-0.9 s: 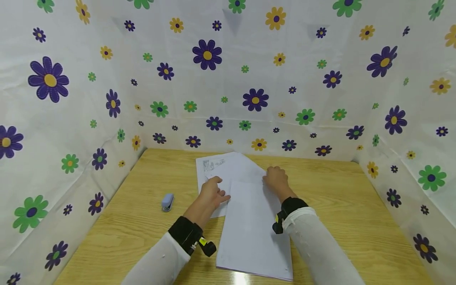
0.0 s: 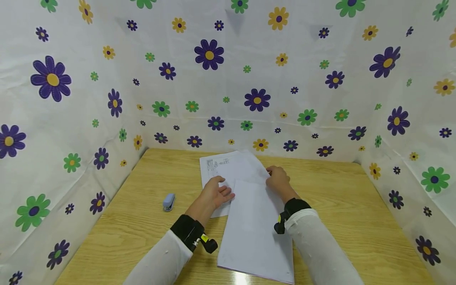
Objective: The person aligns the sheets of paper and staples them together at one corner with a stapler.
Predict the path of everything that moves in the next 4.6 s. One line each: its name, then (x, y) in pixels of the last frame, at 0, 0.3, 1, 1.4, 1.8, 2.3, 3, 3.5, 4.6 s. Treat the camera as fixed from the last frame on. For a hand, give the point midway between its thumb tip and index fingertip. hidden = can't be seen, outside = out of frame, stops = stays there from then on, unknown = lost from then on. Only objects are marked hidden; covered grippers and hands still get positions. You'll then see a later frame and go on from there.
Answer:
blank white paper sheet: (247, 172) (248, 170) (244, 165) (248, 159) (251, 154) (249, 150) (252, 154) (251, 156) (258, 190)
left hand: (215, 176) (215, 177) (215, 176) (217, 167) (217, 154) (217, 144) (218, 144) (218, 148) (223, 171)
right hand: (259, 173) (260, 171) (259, 163) (263, 157) (267, 152) (269, 149) (269, 151) (269, 153) (279, 180)

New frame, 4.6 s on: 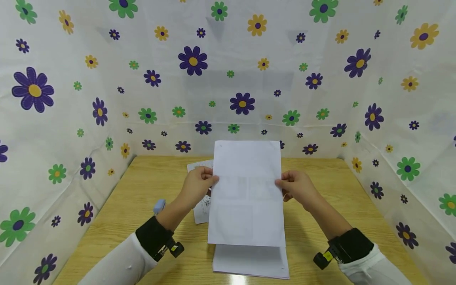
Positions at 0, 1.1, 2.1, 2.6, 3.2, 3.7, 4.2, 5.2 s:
blank white paper sheet: (247, 190) (250, 212) (251, 221) (251, 223) stops
left hand: (211, 173) (215, 194) (217, 204) (218, 205) (218, 207) (218, 207) (217, 206) (189, 186)
right hand: (267, 179) (268, 200) (268, 209) (269, 210) (271, 213) (271, 211) (270, 211) (251, 176)

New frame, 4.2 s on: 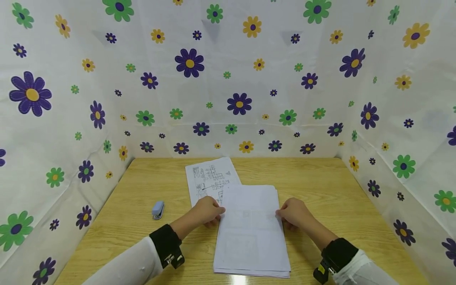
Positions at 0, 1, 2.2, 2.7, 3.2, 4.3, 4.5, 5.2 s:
sheet with technical drawing: (213, 185) (213, 185) (214, 188) (213, 188) (215, 187) (219, 179) (219, 178) (222, 164)
left hand: (215, 207) (187, 187) (184, 187) (186, 187) (193, 191) (195, 188) (194, 185) (191, 173)
right hand: (268, 210) (249, 177) (234, 170) (233, 173) (233, 175) (234, 173) (233, 175) (236, 164)

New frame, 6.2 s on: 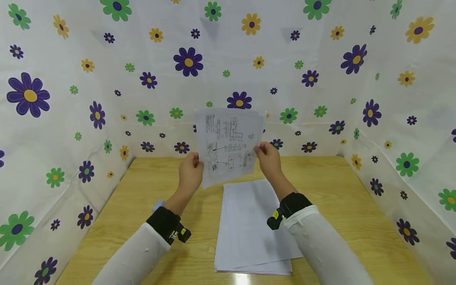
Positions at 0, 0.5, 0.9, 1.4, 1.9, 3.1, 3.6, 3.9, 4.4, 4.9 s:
sheet with technical drawing: (229, 147) (239, 149) (244, 156) (249, 170) (252, 184) (255, 212) (255, 216) (253, 220) stops
left hand: (198, 158) (205, 158) (210, 156) (215, 165) (217, 177) (219, 203) (220, 207) (219, 210) (217, 213) (216, 206)
right hand: (247, 147) (257, 146) (263, 152) (267, 166) (269, 178) (271, 205) (270, 208) (269, 211) (270, 212) (276, 197)

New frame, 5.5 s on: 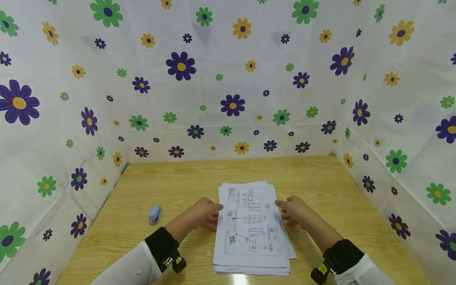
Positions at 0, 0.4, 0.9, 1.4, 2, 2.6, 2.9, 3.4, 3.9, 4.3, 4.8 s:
sheet with technical drawing: (249, 222) (249, 223) (250, 222) (245, 220) (243, 191) (240, 164) (239, 175) (241, 166) (243, 174) (245, 164) (243, 174)
stack of white paper: (252, 226) (250, 227) (250, 227) (245, 225) (241, 196) (238, 168) (237, 179) (236, 171) (241, 177) (243, 166) (243, 176)
left hand: (213, 203) (215, 203) (218, 207) (218, 203) (210, 176) (206, 156) (209, 173) (212, 162) (213, 183) (212, 174) (212, 182)
right hand: (273, 198) (266, 203) (264, 203) (263, 202) (261, 173) (260, 155) (255, 172) (258, 166) (256, 182) (258, 173) (255, 184)

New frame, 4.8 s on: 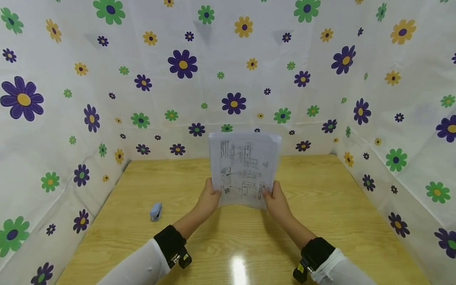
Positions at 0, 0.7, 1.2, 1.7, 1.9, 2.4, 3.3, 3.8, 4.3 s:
sheet with technical drawing: (244, 172) (243, 174) (245, 189) (244, 195) (245, 190) (245, 196) stops
stack of white paper: (244, 172) (243, 174) (245, 189) (244, 195) (245, 190) (245, 196) stops
left hand: (213, 180) (212, 187) (215, 203) (212, 209) (213, 208) (212, 208) (183, 199) (154, 207) (164, 206)
right hand: (256, 182) (258, 185) (260, 195) (257, 204) (258, 205) (258, 209) stops

